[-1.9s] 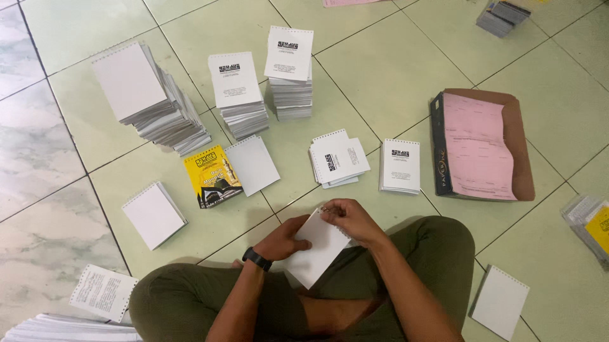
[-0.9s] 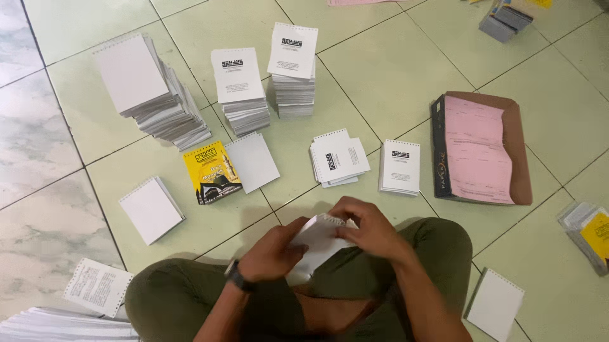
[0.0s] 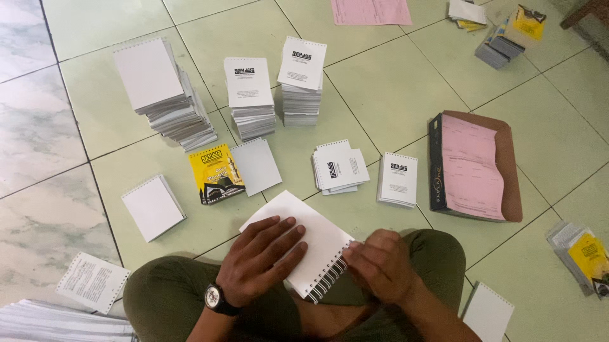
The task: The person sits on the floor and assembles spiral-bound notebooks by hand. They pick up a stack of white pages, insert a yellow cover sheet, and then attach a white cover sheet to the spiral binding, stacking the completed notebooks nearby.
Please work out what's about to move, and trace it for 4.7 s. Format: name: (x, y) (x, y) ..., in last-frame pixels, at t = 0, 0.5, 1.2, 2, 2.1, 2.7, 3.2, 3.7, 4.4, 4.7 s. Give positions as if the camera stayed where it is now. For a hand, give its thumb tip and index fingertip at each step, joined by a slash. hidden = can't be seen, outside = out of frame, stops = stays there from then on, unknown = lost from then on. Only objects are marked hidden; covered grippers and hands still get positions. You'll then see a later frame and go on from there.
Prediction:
white wire-bound notebook: (303, 242) (316, 237) (311, 208) (142, 201) (143, 200) (144, 200) (145, 203) (145, 200) (140, 204) (140, 204)
stack of white punched pages with printed logo: (340, 168) (340, 168) (340, 168) (340, 168) (340, 168) (336, 167) (339, 169) (339, 168) (311, 204) (307, 206)
left hand: (289, 259)/(303, 245) (299, 243)/(296, 240) (299, 220)/(298, 211) (161, 213)/(136, 223) (160, 212)/(137, 222) (157, 212)/(137, 226) (157, 213)/(142, 229) (160, 212)/(131, 220) (308, 215)/(303, 197) (299, 212)/(297, 200)
right hand: (352, 264)/(346, 252) (338, 226)/(336, 220) (323, 214)/(323, 201) (308, 225)/(307, 216) (309, 225)/(307, 216) (340, 164)/(334, 149) (344, 169)/(335, 151) (344, 167)/(336, 150) (315, 218)/(320, 201) (314, 221)/(316, 204)

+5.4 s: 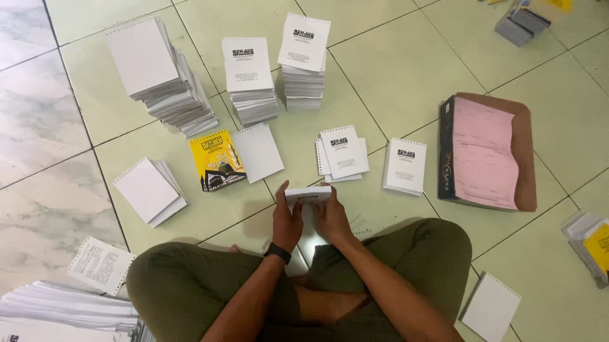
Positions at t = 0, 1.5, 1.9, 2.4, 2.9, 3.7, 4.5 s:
stack of white punched pages with printed logo: (307, 195) (250, 177) (162, 177) (165, 172) (173, 173) (189, 170) (203, 174)
yellow cover sheet: (217, 160) (217, 160) (217, 158) (219, 158) (223, 152) (200, 166) (209, 170)
left hand: (298, 204)/(288, 184) (246, 180)/(225, 169) (158, 178)/(132, 187) (160, 165)/(134, 176) (165, 177)/(144, 183) (195, 166)/(179, 156) (206, 165)/(199, 157)
right hand: (320, 205)/(322, 187) (265, 200)/(274, 198) (221, 171)/(240, 162) (223, 168)/(238, 165) (231, 157)/(239, 161) (249, 157)/(273, 149) (264, 166)/(272, 168)

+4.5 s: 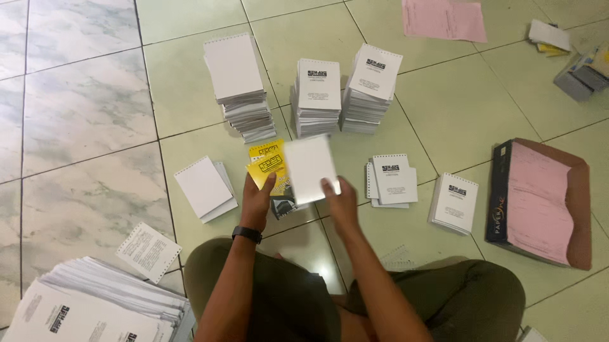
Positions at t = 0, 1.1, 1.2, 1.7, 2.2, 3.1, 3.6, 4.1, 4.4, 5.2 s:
stack of white punched pages with printed logo: (271, 179) (355, 205) (361, 201) (318, 200) (324, 198) (330, 229) stops
white cover sheet: (311, 169) (356, 210) (363, 206) (320, 200) (325, 198) (331, 229) stops
white spiral binding wire: (397, 258) (397, 258) (397, 258) (397, 258) (388, 236) (392, 229) (388, 227) (376, 225) (393, 227) (360, 234)
left hand: (277, 171)/(269, 162) (346, 211)/(344, 207) (350, 208)/(349, 203) (316, 201)/(308, 192) (323, 199)/(315, 196) (329, 227)/(311, 206) (375, 234)/(375, 236) (372, 233)/(372, 233) (373, 237)/(366, 230) (322, 231)/(310, 219)
right hand: (327, 179)/(330, 182) (365, 217)/(363, 212) (363, 218)/(364, 220) (407, 254)/(395, 240) (399, 245)/(392, 232) (397, 234)/(395, 227) (385, 231)/(386, 224) (387, 226)/(379, 222) (388, 227)/(382, 220) (350, 232)/(349, 240)

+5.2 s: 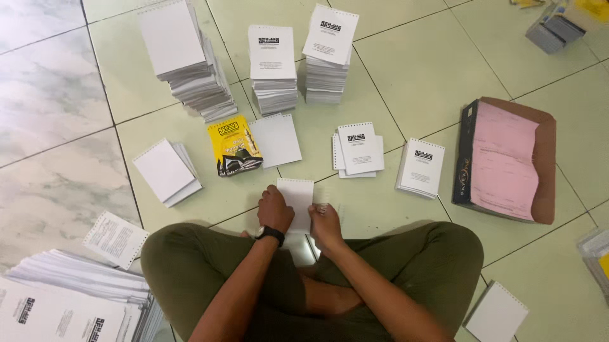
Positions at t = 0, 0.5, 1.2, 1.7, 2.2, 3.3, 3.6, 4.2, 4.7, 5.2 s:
stack of white punched pages with printed logo: (295, 203) (309, 191) (318, 184) (314, 191) (313, 206) (315, 223) (315, 225) (314, 227) (311, 224) (306, 223)
white cover sheet: (295, 203) (309, 193) (318, 188) (315, 192) (313, 206) (315, 223) (315, 225) (314, 227) (311, 224) (306, 223)
white spiral binding wire: (319, 209) (338, 196) (338, 190) (338, 193) (355, 181) (335, 195) (335, 196) (332, 196) (326, 192) (323, 190)
left hand: (289, 208)/(276, 197) (301, 197)/(295, 184) (312, 189)/(309, 184) (304, 193)/(303, 183) (310, 209)/(310, 204) (315, 223)/(317, 215) (315, 224)/(319, 214) (318, 221)/(324, 207) (315, 216)/(318, 205) (311, 214)/(314, 200)
right hand: (310, 207)/(310, 215) (325, 199)/(328, 192) (335, 195)/(333, 199) (330, 196)/(336, 189) (347, 184)/(348, 173) (328, 194)/(331, 190) (329, 199)/(331, 195) (322, 202)/(325, 192) (328, 201)/(332, 200) (330, 199)/(335, 196)

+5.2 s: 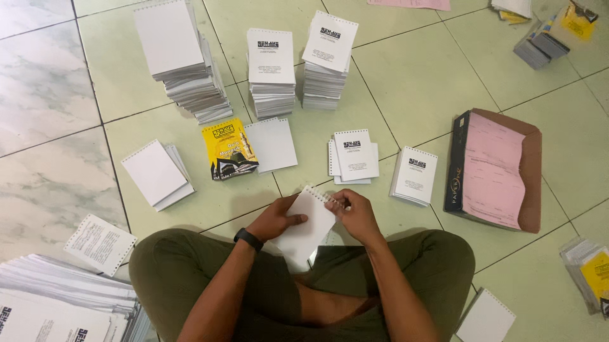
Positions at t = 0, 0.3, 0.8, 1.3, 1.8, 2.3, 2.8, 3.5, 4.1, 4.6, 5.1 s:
white spiral binding wire: (322, 195) (319, 197) (324, 202) (329, 206) (327, 203) (326, 203) (325, 201) (325, 198) (318, 192) (317, 192) (319, 197)
left hand: (309, 218)/(311, 205) (312, 219)/(315, 207) (309, 223)/(314, 214) (314, 230)/(315, 221) (311, 227)/(314, 218) (311, 227)/(315, 216) (310, 225)/(312, 216) (309, 221)/(308, 207) (304, 213)/(304, 206) (305, 212)/(305, 205) (309, 220)/(313, 203)
right hand: (328, 204)/(332, 200) (326, 205)/(330, 202) (320, 206)/(323, 203) (320, 203)/(321, 203) (319, 200)/(321, 200) (319, 202)/(323, 204) (315, 201)/(321, 204) (325, 203)/(327, 204) (329, 201)/(331, 201) (326, 205)/(333, 202) (324, 208)/(331, 205)

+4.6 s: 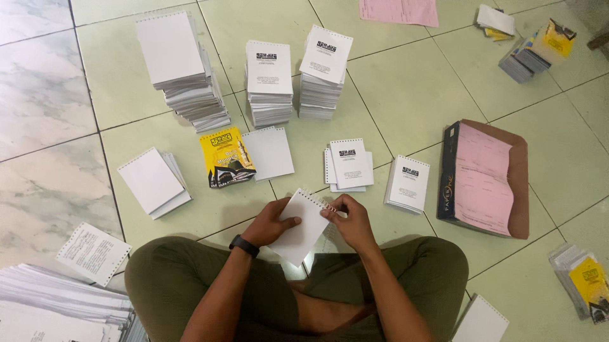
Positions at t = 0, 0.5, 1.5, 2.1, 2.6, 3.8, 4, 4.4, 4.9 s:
stack of white punched pages with printed logo: (299, 228) (301, 233) (304, 243) (303, 242) (305, 242) (309, 230) (310, 232) (308, 236) (310, 241)
white cover sheet: (299, 228) (301, 233) (304, 243) (303, 242) (305, 242) (309, 230) (310, 232) (308, 236) (310, 241)
white spiral binding wire: (315, 199) (317, 204) (324, 211) (322, 210) (323, 210) (325, 205) (328, 206) (329, 209) (331, 215)
left hand: (304, 219)/(303, 212) (308, 227)/(311, 211) (309, 233)/(310, 220) (309, 232)/(310, 222) (311, 233)/(311, 223) (309, 227)/(308, 218) (311, 229)/(310, 219) (314, 233)/(311, 221) (315, 234)/(312, 216)
right hand: (323, 212)/(331, 209) (322, 215)/(329, 212) (320, 214)/(322, 212) (314, 212)/(316, 206) (315, 212)/(316, 206) (319, 210)/(323, 205) (318, 213)/(326, 199) (319, 215)/(324, 208) (324, 220)/(325, 220)

